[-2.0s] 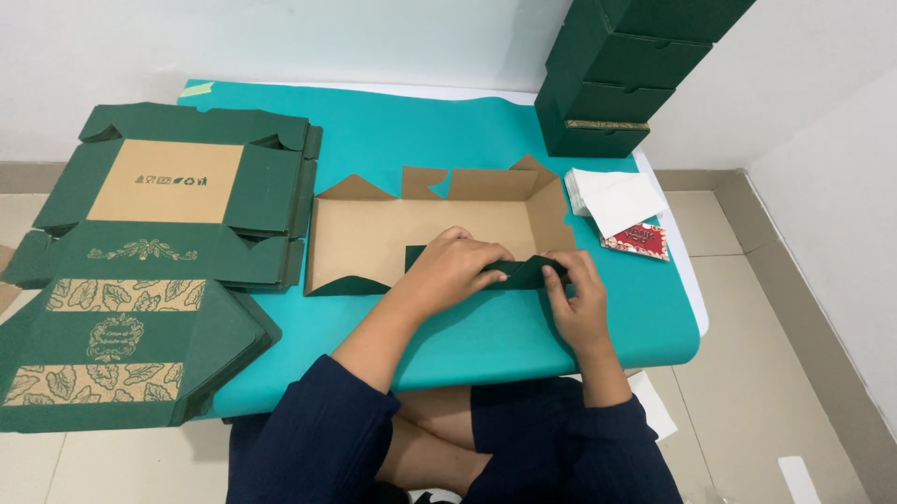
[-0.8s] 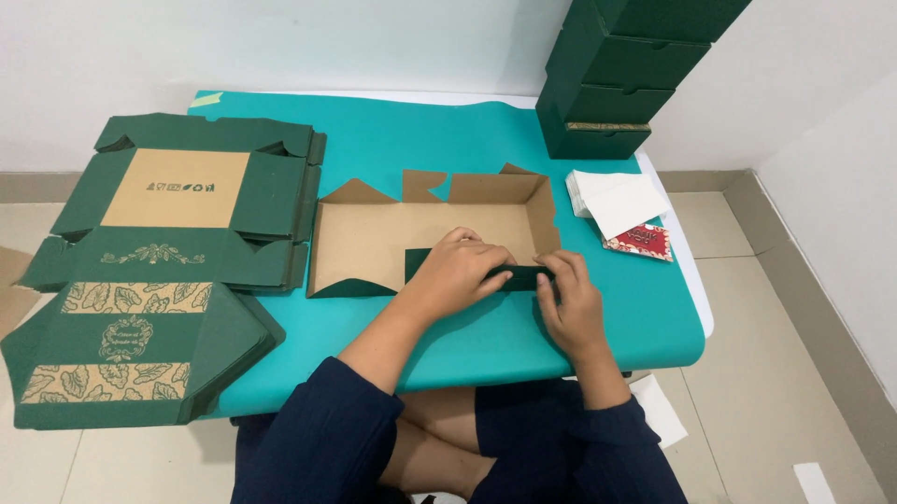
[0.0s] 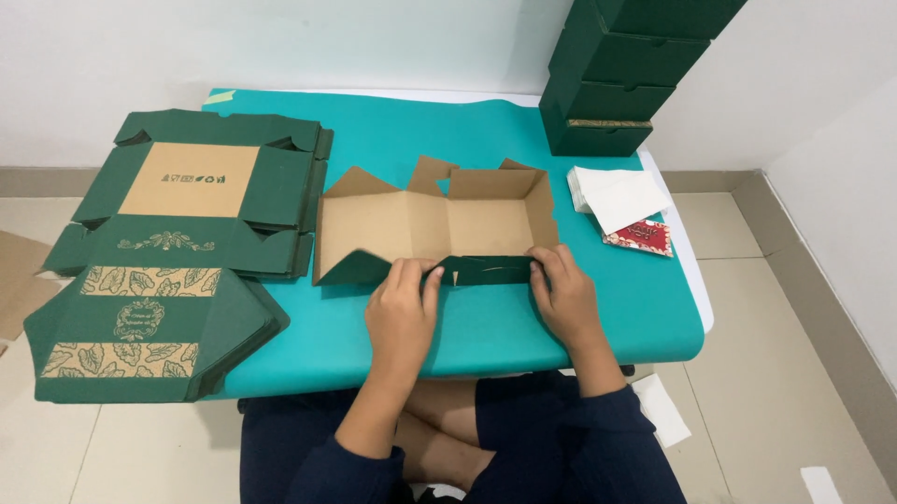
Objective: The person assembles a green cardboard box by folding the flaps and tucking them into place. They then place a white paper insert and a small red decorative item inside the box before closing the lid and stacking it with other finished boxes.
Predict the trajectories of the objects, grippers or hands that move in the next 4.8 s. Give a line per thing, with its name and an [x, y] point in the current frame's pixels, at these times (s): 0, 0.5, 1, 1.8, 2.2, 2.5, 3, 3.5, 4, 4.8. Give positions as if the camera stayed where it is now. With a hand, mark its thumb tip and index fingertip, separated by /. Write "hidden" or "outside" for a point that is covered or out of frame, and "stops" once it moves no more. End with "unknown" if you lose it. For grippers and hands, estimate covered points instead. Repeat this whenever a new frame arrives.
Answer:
green cardboard box: [446, 227] [457, 217] [469, 214] [478, 216] [469, 223] [466, 224] [465, 196] [468, 180] stops
left hand: [438, 273]/[434, 271] [471, 259]/[470, 258] [479, 263]/[482, 257] [497, 276]/[495, 269] [449, 265]/[450, 251] [484, 300]/[480, 276] [389, 216]/[397, 202] [443, 234]/[454, 214] [444, 226]/[446, 210] [452, 236]/[450, 221]
right hand: [532, 267]/[527, 257] [534, 267]/[526, 261] [533, 269]/[523, 265] [524, 276]/[516, 266] [541, 259]/[541, 233] [541, 268]/[534, 255] [503, 253]/[490, 223] [490, 217]/[486, 209] [497, 209]/[493, 204] [472, 227]/[460, 216]

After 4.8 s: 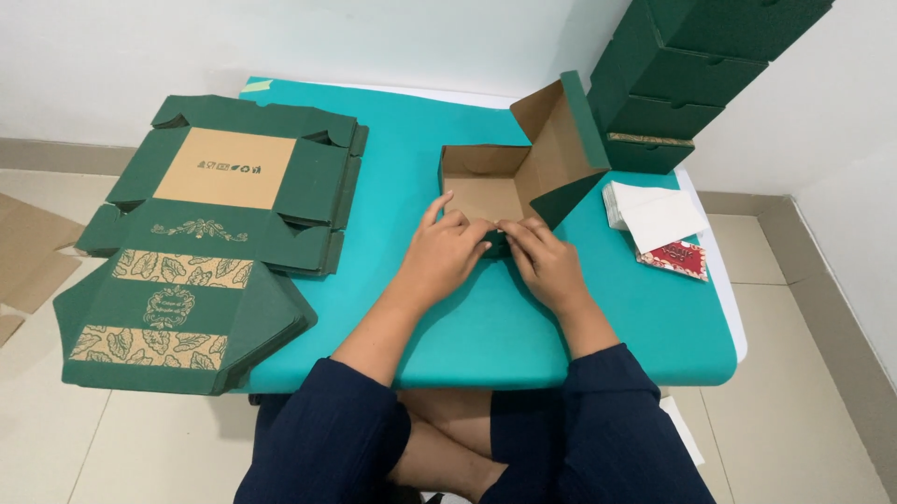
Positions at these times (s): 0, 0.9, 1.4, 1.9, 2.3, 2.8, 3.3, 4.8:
green cardboard box: [505, 189] [508, 195] [507, 195] [505, 193] [507, 196] [501, 238] [498, 233] [499, 230]
white paper napkin: [662, 216] [662, 216] [662, 216] [662, 216] [662, 216] [662, 216] [657, 212] [489, 236]
left hand: [487, 245]/[488, 231] [482, 245]/[471, 237] [477, 235]/[476, 231] [495, 238]/[484, 240] [465, 215]/[466, 201] [460, 215]/[453, 178] [451, 209]/[454, 192] [442, 193]/[451, 185]
right hand: [510, 238]/[499, 226] [514, 243]/[505, 236] [516, 242]/[506, 235] [514, 243]/[504, 234] [527, 239]/[523, 240] [557, 244]/[545, 256] [649, 243]/[656, 238] [672, 283]/[667, 256]

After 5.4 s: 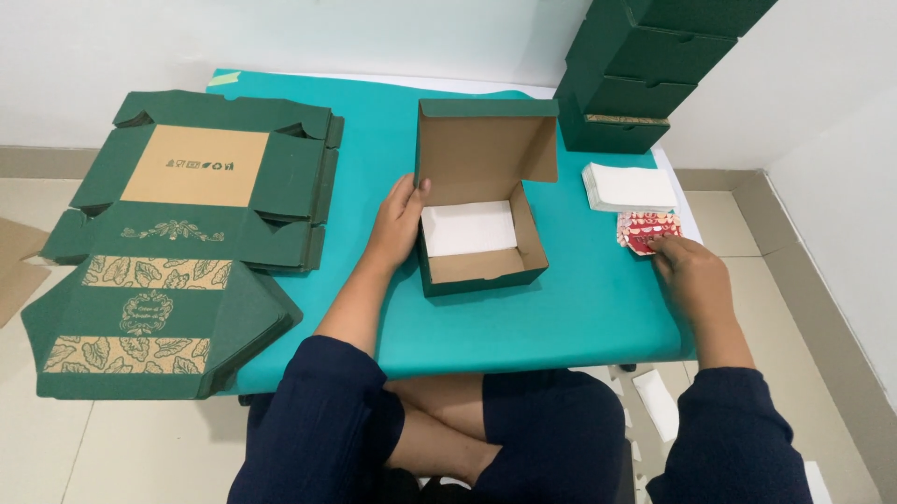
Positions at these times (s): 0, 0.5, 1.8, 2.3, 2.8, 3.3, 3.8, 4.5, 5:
red thank-you card: [646, 239] [470, 237] [476, 255] stops
left hand: [423, 185]/[432, 192] [422, 188]/[427, 179] [431, 187]/[434, 147] [443, 207]/[438, 155] [444, 206]/[442, 156] stops
right hand: [659, 259]/[654, 247] [504, 250]/[493, 250] [549, 210]/[556, 169] [553, 211]/[561, 174] [557, 215]/[562, 179] [553, 220]/[560, 185] [558, 222]/[560, 188] [558, 222]/[560, 187] [552, 228]/[553, 199]

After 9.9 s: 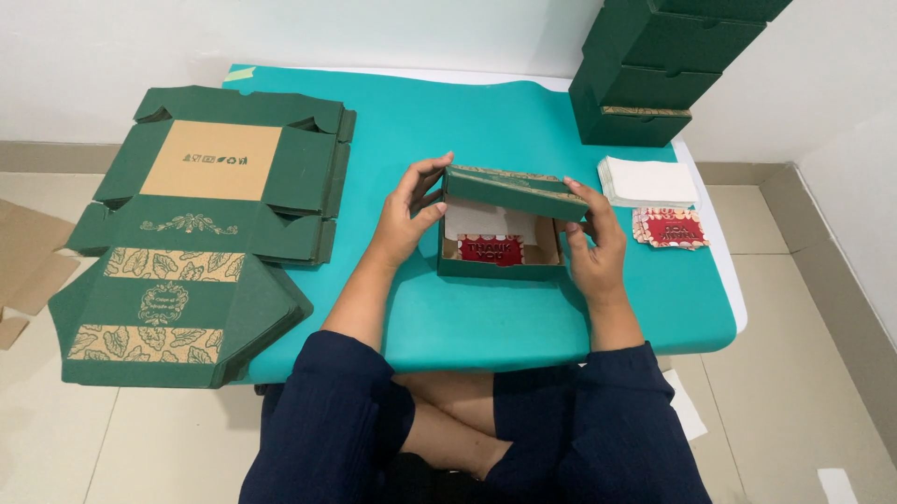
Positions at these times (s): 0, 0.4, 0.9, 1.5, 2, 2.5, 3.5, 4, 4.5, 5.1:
green cardboard box: [505, 221] [505, 221] [505, 221] [504, 221] [505, 219] [507, 218] [508, 200] [509, 196] stops
left hand: [452, 203]/[452, 163] [451, 202]/[451, 163] [451, 209]/[449, 166] [447, 211]/[441, 178] [439, 211]/[454, 173] [445, 229]/[463, 187] [454, 223]/[469, 198] [458, 219]/[467, 200] [458, 217]/[461, 199] [459, 219]/[469, 198]
right hand: [572, 220]/[572, 186] [572, 221]/[572, 187] [569, 223]/[572, 189] [569, 222]/[571, 189] [568, 224]/[571, 191] [570, 223]/[571, 193] [574, 221]/[565, 207] [578, 214]/[573, 208] [573, 214]/[566, 208] [568, 220]/[561, 206]

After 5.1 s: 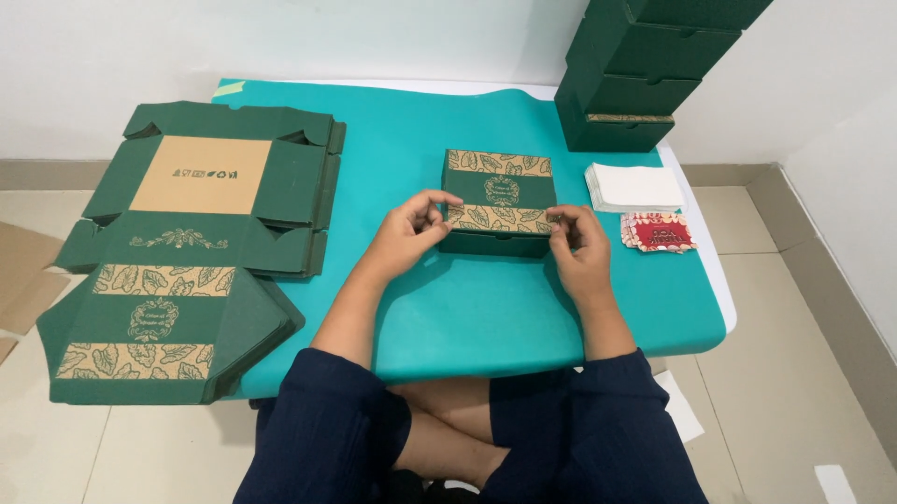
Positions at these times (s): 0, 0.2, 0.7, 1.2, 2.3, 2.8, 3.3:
green cardboard box: [498, 200] [500, 200] [490, 199] [489, 200] [511, 100] [513, 93] [527, 89]
left hand: [448, 227]/[458, 206] [459, 237]/[461, 220] [461, 240]/[460, 221] [417, 203]/[416, 183] [416, 215]/[394, 192] stops
right hand: [557, 225]/[549, 212] [555, 224]/[549, 212] [522, 237]/[540, 210] [509, 244]/[518, 206] [511, 146]/[496, 100] [467, 142]/[457, 93] [479, 128]/[482, 98]

